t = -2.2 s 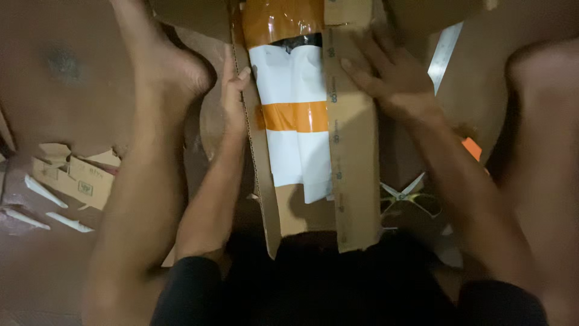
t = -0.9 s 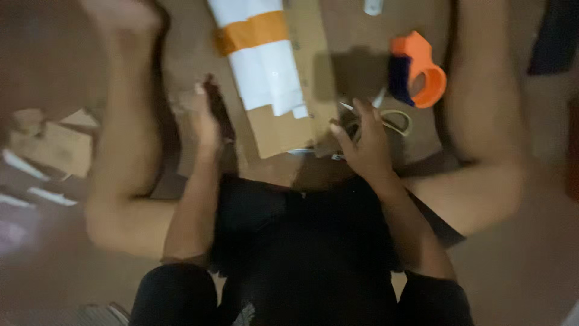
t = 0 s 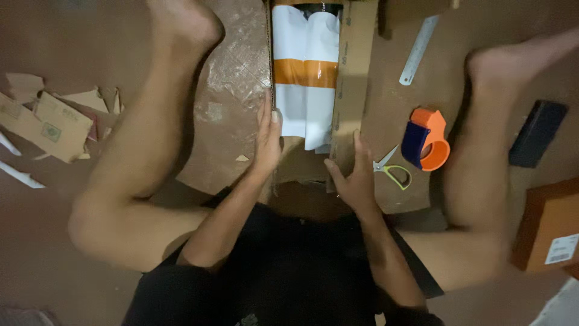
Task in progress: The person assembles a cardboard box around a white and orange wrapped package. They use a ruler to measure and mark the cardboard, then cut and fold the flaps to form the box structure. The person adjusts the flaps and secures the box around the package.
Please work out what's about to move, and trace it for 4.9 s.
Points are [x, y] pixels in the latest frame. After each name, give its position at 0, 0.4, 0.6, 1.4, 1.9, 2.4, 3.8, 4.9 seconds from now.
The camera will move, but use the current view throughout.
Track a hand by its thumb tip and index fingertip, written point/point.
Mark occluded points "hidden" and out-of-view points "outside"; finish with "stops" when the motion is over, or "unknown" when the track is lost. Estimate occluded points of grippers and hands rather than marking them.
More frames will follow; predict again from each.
brown cardboard box: [344, 100] [352, 98] [353, 103] [335, 118] [339, 123] [337, 125] [347, 140] [329, 90]
steel ruler: [419, 50] [419, 50] [419, 50] [419, 50] [419, 50] [419, 50] [419, 50] [467, 93]
left hand: [274, 114]/[266, 91] [270, 109]/[264, 91] [261, 89]/[254, 67] [235, 43]/[226, 26] [272, 7]/[259, 17] [269, 14]/[268, 21] [267, 8]/[257, 1] [315, 18]/outside
right hand: [328, 163]/[358, 132] [334, 166]/[363, 136] [353, 171]/[374, 147] [364, 137]/[373, 123] [328, 71]/[349, 36] [326, 71]/[351, 37] [328, 56]/[344, 23] [513, 141]/[516, 143]

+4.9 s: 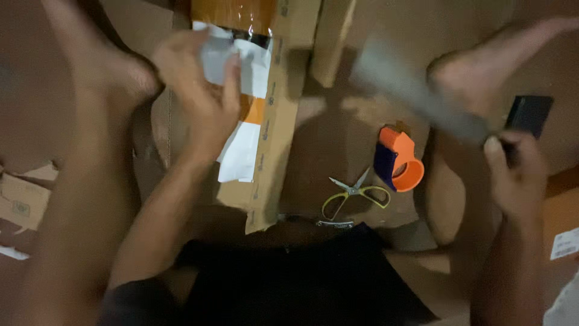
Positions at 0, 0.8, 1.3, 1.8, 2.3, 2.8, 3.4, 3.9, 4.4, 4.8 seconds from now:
brown cardboard box: [279, 118] [279, 118] [279, 118] [279, 118] [279, 118] [275, 122] [279, 123] [284, 117] [281, 125] [286, 127]
steel ruler: [430, 98] [292, 84] [274, 77] [267, 75] [262, 74] [257, 71] [266, 89] [241, 130] [211, 145] [214, 156]
left hand: [235, 53]/[208, 22] [278, 50]/[276, 47] [287, 129]/[276, 81] [288, 131]/[267, 79] [226, 91]/[200, 63] [187, 79]/[188, 64] [178, 74]/[187, 61] [174, 77]/[181, 67] [170, 81]/[181, 70] [172, 87]/[184, 77]
right hand: [485, 146]/[489, 147] [326, 93]/[337, 86] [325, 90]/[335, 83] [318, 84]/[327, 76] [313, 84]/[322, 77] [313, 90]/[324, 89] [319, 117]/[339, 121] [256, 151]/[261, 141] [217, 162]/[219, 128] [220, 173]/[224, 144]

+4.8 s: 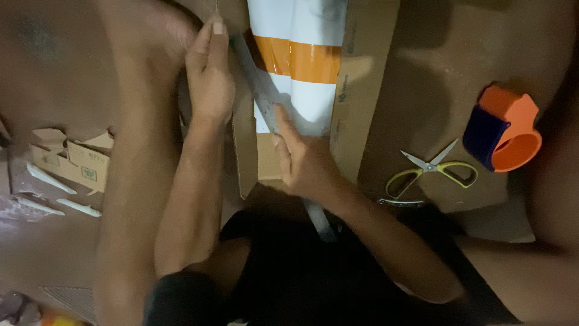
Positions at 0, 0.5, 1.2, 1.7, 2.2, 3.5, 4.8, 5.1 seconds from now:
steel ruler: [274, 122] [276, 100] [283, 117] [277, 106] [272, 82] [274, 75] [269, 34] [269, 31]
left hand: [219, 29]/[232, 16] [216, 38]/[222, 20] [217, 41]/[228, 31] [219, 41]/[231, 41] [216, 11]/outside [213, 15]/outside outside outside
right hand: [278, 142]/[282, 106] [277, 118]/[287, 78] [281, 128]/[287, 92] [275, 117]/[280, 79] [272, 97]/[283, 52] [274, 91]/[283, 46] [261, 25]/[274, 23] [263, 32]/[276, 35]

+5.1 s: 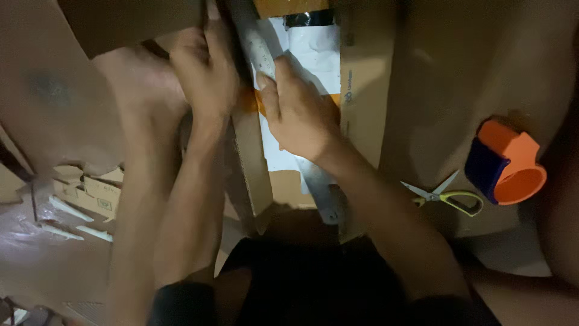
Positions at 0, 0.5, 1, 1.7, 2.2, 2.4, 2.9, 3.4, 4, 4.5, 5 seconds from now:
brown cardboard box: [364, 113] [364, 108] [365, 103] [367, 110] [371, 114] [373, 116] [381, 115] [377, 123] [376, 130] [375, 143] [374, 143]
steel ruler: [269, 77] [273, 85] [277, 70] [286, 114] [277, 129] [283, 146] [295, 167] [290, 167] [297, 183] [295, 192] [301, 198]
left hand: [213, 14]/[224, 45] [206, 11]/[223, 26] [213, 9]/[227, 48] [207, 31]/[200, 18] [230, 99]/[234, 89] [228, 101]/[240, 114] [235, 112]/[241, 95] [242, 128]/[249, 110] [237, 146]/[232, 119] [244, 147]/[258, 140] [246, 166]/[247, 147]
right hand: [262, 79]/[276, 78] [272, 98]/[282, 92] [263, 57]/[269, 54] [281, 122]/[288, 112] [273, 136]/[285, 138] [277, 154]/[287, 152] [289, 175]/[300, 176] [283, 177]/[291, 176] [295, 194]/[299, 183] [294, 203]/[298, 195] [298, 207]/[304, 201]

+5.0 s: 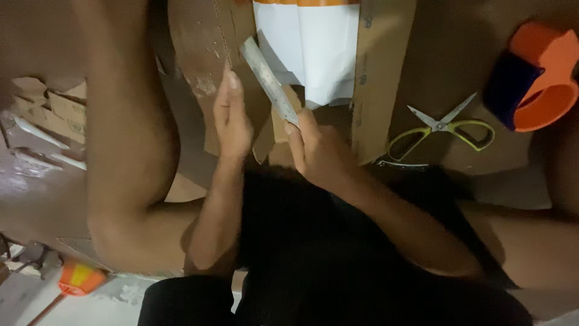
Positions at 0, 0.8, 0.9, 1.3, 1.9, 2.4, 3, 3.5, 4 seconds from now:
brown cardboard box: [382, 59] [381, 67] [382, 66] [381, 73] [379, 77] [379, 80] [380, 90] stops
steel ruler: [292, 120] [297, 142] [299, 140] [294, 139] [295, 157] [297, 154] [301, 177] [299, 172] [302, 180]
left hand: [231, 78]/[234, 59] [228, 86]/[227, 61] [231, 93]/[235, 71] [241, 100]/[256, 86] [240, 97]/[259, 87] [239, 114]/[248, 89] [243, 110]/[252, 90] [247, 119]/[260, 99] [243, 116]/[261, 104]
right hand: [289, 129]/[296, 124] [296, 153]/[304, 150] [296, 150]/[305, 146] [292, 148]/[301, 148] [292, 166]/[298, 156] [297, 161]/[304, 154] [300, 182]/[308, 180] [297, 175]/[304, 167] [303, 185]/[312, 183]

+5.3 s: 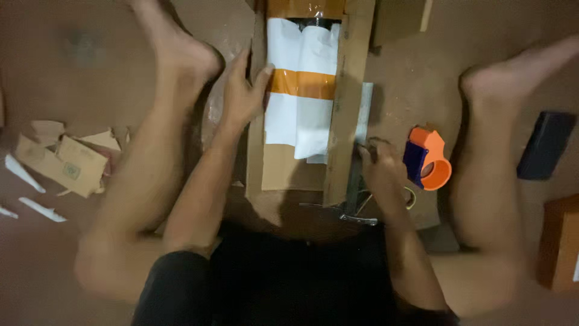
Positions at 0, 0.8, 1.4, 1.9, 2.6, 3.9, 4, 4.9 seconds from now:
brown cardboard box: [346, 104] [336, 140] [354, 110] [349, 113] [346, 117] [338, 53] [341, 53] hidden
steel ruler: [360, 145] [363, 159] stops
yellow-handled scissors: [407, 197] [380, 193] [395, 192] [403, 242] [264, 83] hidden hidden hidden
left hand: [267, 70]/[246, 46] [258, 128]/[241, 116] [264, 146]/[264, 125] [281, 156]/[268, 128] [292, 79]/[259, 48] outside outside unknown
right hand: [364, 147]/[373, 143] [376, 206]/[395, 194] [386, 204]/[396, 198] [403, 248]/[415, 254] [285, 106]/[297, 65] [255, 64]/[267, 53] [255, 63]/[266, 52] [290, 85]/[301, 70]

